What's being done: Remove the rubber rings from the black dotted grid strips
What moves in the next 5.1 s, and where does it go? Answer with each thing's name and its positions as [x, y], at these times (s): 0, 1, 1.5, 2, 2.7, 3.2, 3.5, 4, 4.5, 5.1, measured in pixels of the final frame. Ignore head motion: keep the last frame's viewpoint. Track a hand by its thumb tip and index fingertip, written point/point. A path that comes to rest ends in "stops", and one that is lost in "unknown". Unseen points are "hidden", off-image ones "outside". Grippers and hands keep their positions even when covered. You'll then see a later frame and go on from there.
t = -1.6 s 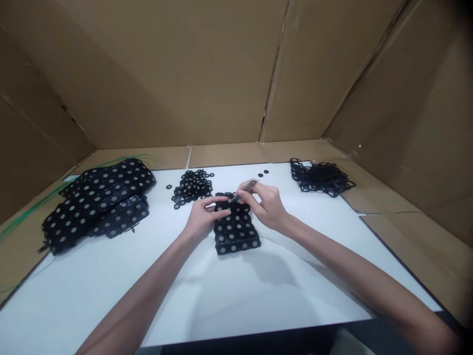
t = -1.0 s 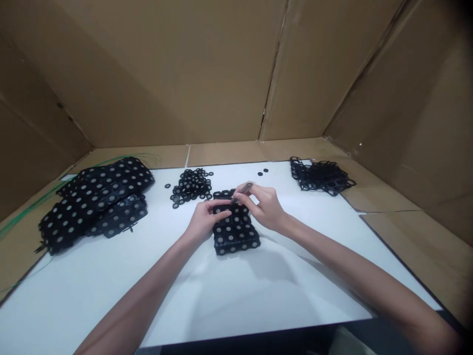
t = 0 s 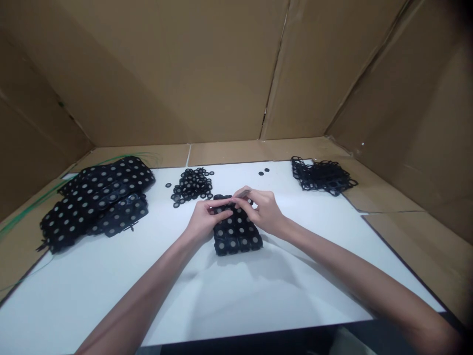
black dotted rubber grid strips: [236, 226] [241, 209] [240, 212] [239, 216] [240, 217] [240, 217] [238, 215] [239, 218] stops
slim metal hand tool: [245, 195] [262, 183] [260, 179] [243, 192] [242, 194] [237, 194] [248, 186] [248, 192] stops
left hand: [234, 212]/[234, 199] [226, 206]/[225, 193] [228, 207]/[228, 198] [230, 212]/[230, 197] [231, 214]/[231, 198] [231, 213]/[231, 199] [230, 212]/[232, 197] [235, 213]/[232, 198] [234, 214]/[237, 195] [234, 213]/[234, 185]
right hand: [237, 199]/[235, 204] [245, 182]/[253, 186] [243, 181]/[251, 186] [239, 191]/[231, 194] [234, 197]/[233, 204] [233, 195]/[231, 204] [244, 184]/[241, 193] [244, 192]/[240, 201] [244, 195]/[239, 203] [244, 199]/[237, 205]

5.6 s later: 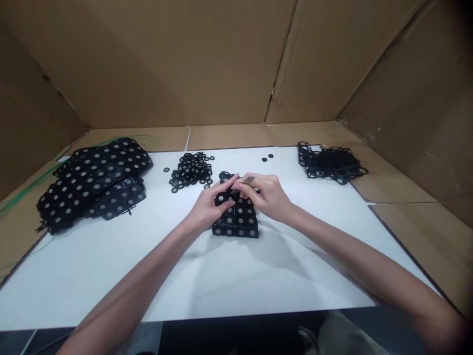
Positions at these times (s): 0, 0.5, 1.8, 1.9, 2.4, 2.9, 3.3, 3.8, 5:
black dotted rubber grid strips: [236, 207] [233, 200] [242, 195] stops
slim metal hand tool: [247, 181] [275, 160] [280, 155] [276, 158] [247, 178] [246, 178] [242, 179] [238, 181] [251, 172]
left hand: [235, 202]/[239, 176] [232, 195]/[225, 165] [231, 197]/[229, 182] [232, 199]/[229, 182] [233, 200]/[230, 183] [233, 201]/[231, 183] [233, 201]/[232, 186] [234, 202]/[231, 179] [231, 199]/[232, 185]
right hand: [238, 185]/[234, 193] [272, 154]/[257, 165] [265, 153]/[262, 153] [270, 151]/[258, 151] [243, 177]/[239, 185] [242, 178]/[241, 192] [235, 182]/[234, 192] [232, 184]/[231, 194] [247, 172]/[243, 184]

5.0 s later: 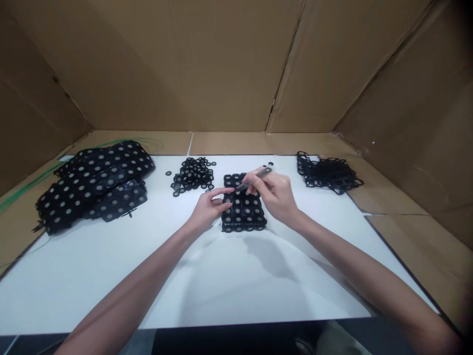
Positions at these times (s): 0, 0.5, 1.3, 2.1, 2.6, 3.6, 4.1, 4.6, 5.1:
slim metal hand tool: [253, 179] [253, 185] [253, 186] [250, 190] [247, 193] [267, 180] [271, 171] [256, 180] [251, 185]
right hand: [250, 179]/[245, 190] [251, 185]/[248, 196] [249, 186]/[246, 199] [245, 191]/[238, 197] [240, 195]/[233, 199] [248, 183]/[252, 184] [255, 175]/[264, 180] [254, 178]/[241, 178] [248, 185]/[244, 191]

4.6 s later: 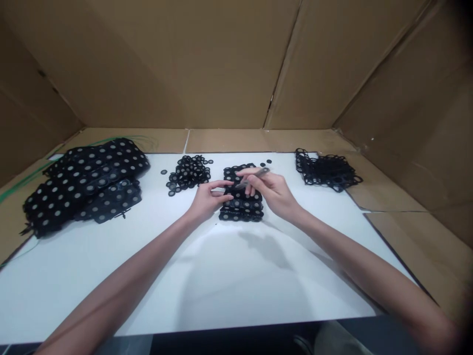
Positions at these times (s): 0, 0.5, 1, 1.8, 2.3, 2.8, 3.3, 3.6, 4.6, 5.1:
slim metal hand tool: [253, 178] [248, 184] [248, 185] [244, 183] [262, 180] [258, 183] [258, 183] [258, 183] [253, 187] [248, 188]
right hand: [251, 177]/[238, 177] [245, 183]/[241, 191] [244, 184]/[238, 191] [238, 183]/[235, 191] [258, 179]/[250, 187] [256, 183]/[249, 191] [254, 184]/[248, 192] [253, 184]/[247, 190] [249, 187]/[243, 195] [242, 187]/[237, 194]

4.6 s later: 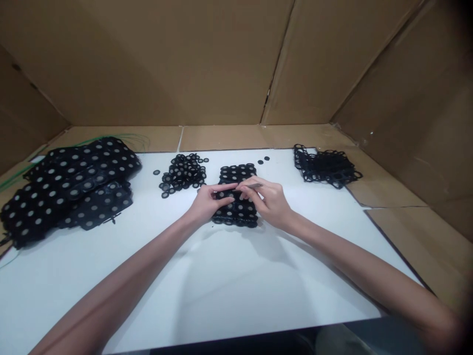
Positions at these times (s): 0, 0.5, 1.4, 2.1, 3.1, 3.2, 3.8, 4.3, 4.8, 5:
slim metal hand tool: [251, 187] [245, 189] [269, 167] [270, 168] [252, 182] [253, 181] [252, 186] [252, 185] [248, 188] [252, 185]
left hand: [236, 200]/[237, 185] [236, 198]/[236, 184] [234, 194]/[231, 175] [233, 197]/[232, 183] [235, 201]/[235, 188] stops
right hand: [246, 188]/[241, 197] [239, 188]/[234, 195] [260, 167]/[261, 180] [256, 172]/[262, 176] [248, 180]/[245, 189] [248, 181]/[245, 190] [247, 183]/[244, 193] [248, 183]/[245, 195] [240, 190]/[234, 196] [247, 184]/[241, 192]

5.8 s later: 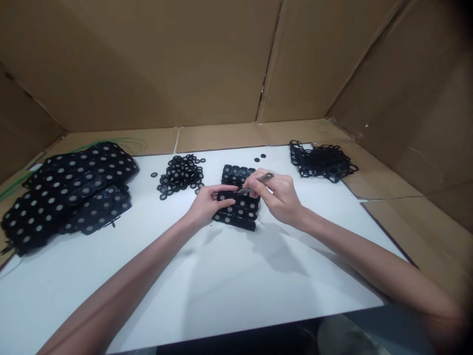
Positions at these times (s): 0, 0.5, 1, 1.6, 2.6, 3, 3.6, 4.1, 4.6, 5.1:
black dotted rubber grid strips: [237, 198] [238, 199] [237, 199] [237, 196] [243, 188] [242, 191] [241, 194] stops
slim metal hand tool: [256, 183] [252, 186] [246, 190] [283, 162] [267, 166] [269, 161] [250, 179] [247, 182] [243, 182] [259, 175]
right hand: [251, 182]/[246, 192] [248, 185]/[243, 196] [241, 191]/[234, 197] [274, 159]/[265, 176] [252, 172]/[268, 178] [262, 161]/[250, 160] [246, 179]/[241, 188] [241, 183]/[238, 194] [236, 183]/[235, 194] [255, 172]/[250, 184]

